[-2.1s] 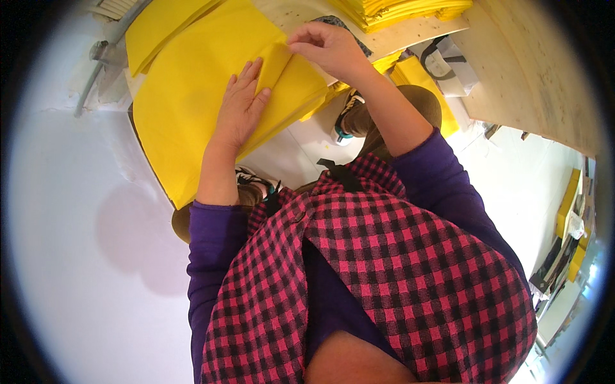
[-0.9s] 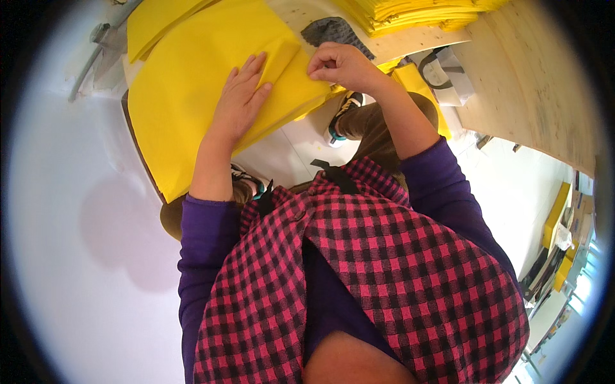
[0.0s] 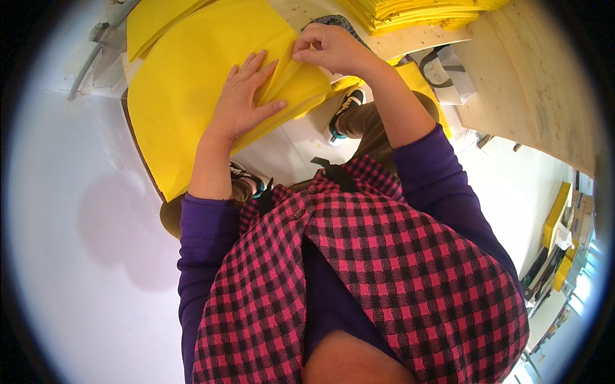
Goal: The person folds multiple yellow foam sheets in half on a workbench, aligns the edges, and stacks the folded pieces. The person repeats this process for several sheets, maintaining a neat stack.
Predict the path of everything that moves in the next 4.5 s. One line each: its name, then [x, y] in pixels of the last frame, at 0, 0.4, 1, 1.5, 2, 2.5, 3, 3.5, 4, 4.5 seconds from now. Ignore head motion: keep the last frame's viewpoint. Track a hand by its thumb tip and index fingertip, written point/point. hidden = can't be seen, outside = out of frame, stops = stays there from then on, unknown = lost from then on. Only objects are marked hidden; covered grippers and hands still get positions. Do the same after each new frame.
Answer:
left hand: [281, 100]/[274, 63] [271, 95]/[276, 62] [266, 89]/[273, 62] [274, 94]/[276, 63] [266, 89]/[267, 65] [270, 89]/[272, 65] [271, 99]/[276, 65] [266, 94]/[275, 65] [274, 95]/[277, 65] [269, 92]/[272, 64]
right hand: [297, 58]/[298, 53] [317, 48]/[317, 45] [316, 74]/[316, 70] [301, 58]/[305, 54] [317, 64]/[317, 59] [311, 65]/[314, 61] [302, 46]/[306, 43] [318, 79]/[317, 72] [308, 63]/[311, 59] [318, 58]/[319, 53]

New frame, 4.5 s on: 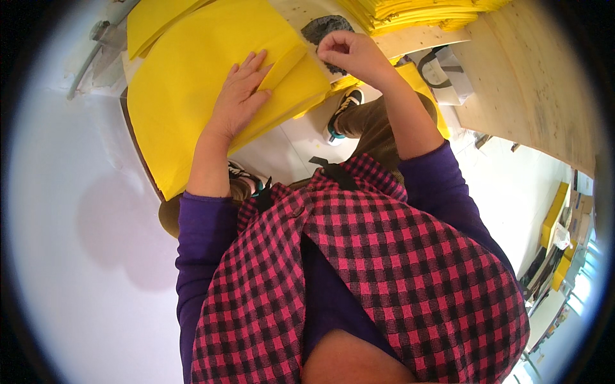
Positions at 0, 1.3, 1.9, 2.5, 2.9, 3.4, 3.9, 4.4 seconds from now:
right hand: [318, 58]/[319, 53] [322, 77]/[319, 70] [316, 73]/[318, 70] [307, 63]/[311, 59] [308, 63]/[311, 58] [311, 71]/[313, 64] [334, 53]/[336, 50] [330, 69]/[327, 64]

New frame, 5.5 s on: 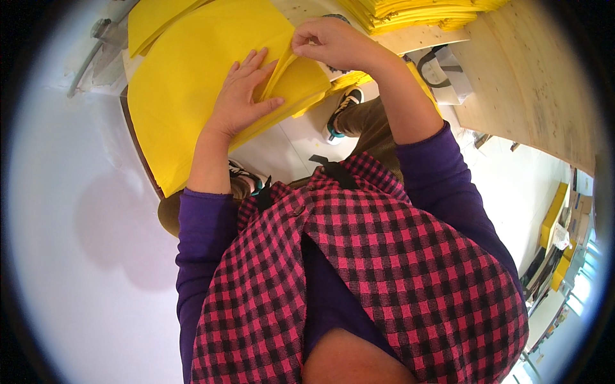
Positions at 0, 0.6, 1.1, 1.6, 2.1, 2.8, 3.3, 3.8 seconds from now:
left hand: [280, 94]/[277, 60] [267, 87]/[267, 70] [272, 87]/[276, 63] [272, 92]/[277, 63] [271, 90]/[277, 54] [170, 182]/[167, 159] [151, 163]/[151, 156] [138, 142]/[141, 138]
right hand: [296, 52]/[299, 46] [319, 79]/[320, 74] [308, 62]/[312, 58] [301, 51]/[297, 36] [299, 65]/[294, 54] [299, 56]/[298, 50] [302, 50]/[302, 46] [299, 39]/[299, 33]

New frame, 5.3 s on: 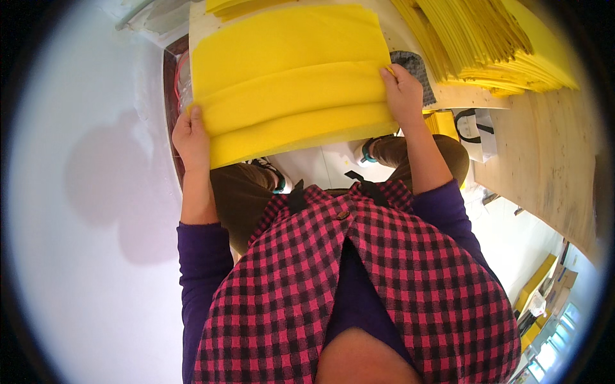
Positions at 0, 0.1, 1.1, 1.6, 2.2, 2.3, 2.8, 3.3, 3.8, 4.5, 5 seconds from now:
left hand: [195, 106]/[199, 106] [197, 105]/[201, 106] [205, 96]/[202, 105] [203, 97]/[199, 106] [189, 93]/[184, 88] [247, 80]/[243, 59] [263, 89]/[241, 67] [250, 88]/[229, 68] [251, 88]/[229, 68] [229, 96]/[208, 75] [210, 118]/[224, 108]
right hand: [381, 69]/[386, 73] [381, 69]/[386, 74] [387, 65]/[396, 54] [274, 107]/[283, 67] [331, 89]/[349, 57] [331, 89]/[350, 57] [331, 92]/[349, 58] [344, 97]/[360, 63] [384, 104]/[368, 106] [383, 72]/[379, 70] [387, 72]/[381, 69]

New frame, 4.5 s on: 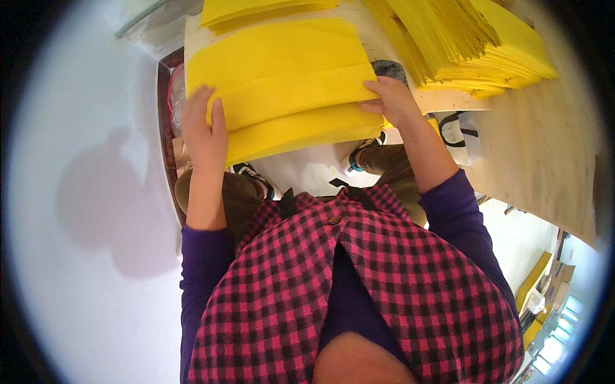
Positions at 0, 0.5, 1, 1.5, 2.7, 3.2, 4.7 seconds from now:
left hand: [221, 104]/[203, 84] [203, 126]/[215, 117] [184, 117]/[194, 108] [194, 110]/[190, 101] [190, 68]/[194, 60] [191, 72]/[191, 62] [194, 75]/[195, 68]
right hand: [364, 80]/[360, 79] [369, 80]/[363, 78] [376, 69]/[369, 73] [371, 65]/[370, 64] [341, 30]/[338, 29] [343, 34]/[345, 30] [343, 36]/[348, 35]

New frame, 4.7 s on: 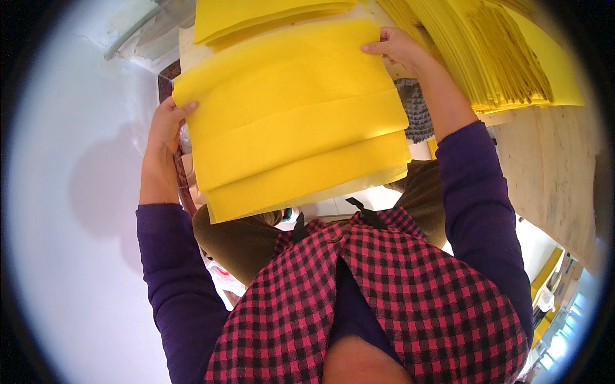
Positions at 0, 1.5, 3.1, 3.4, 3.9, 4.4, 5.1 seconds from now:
bunch of yellow foam sheets: [288, 99] [293, 114] [302, 111] [302, 109] [302, 109] [300, 111] [293, 116]
left hand: [195, 102]/[196, 93] [190, 125]/[192, 120] [277, 111]/[276, 88] [280, 108]/[277, 86] [291, 107]/[287, 83] [298, 111]/[291, 86] [306, 114]/[297, 86]
right hand: [360, 48]/[366, 46] [375, 65]/[372, 61] [396, 79]/[382, 69] [414, 58]/[400, 46] [388, 73]/[381, 58] [399, 69]/[393, 57] [357, 72]/[367, 40]

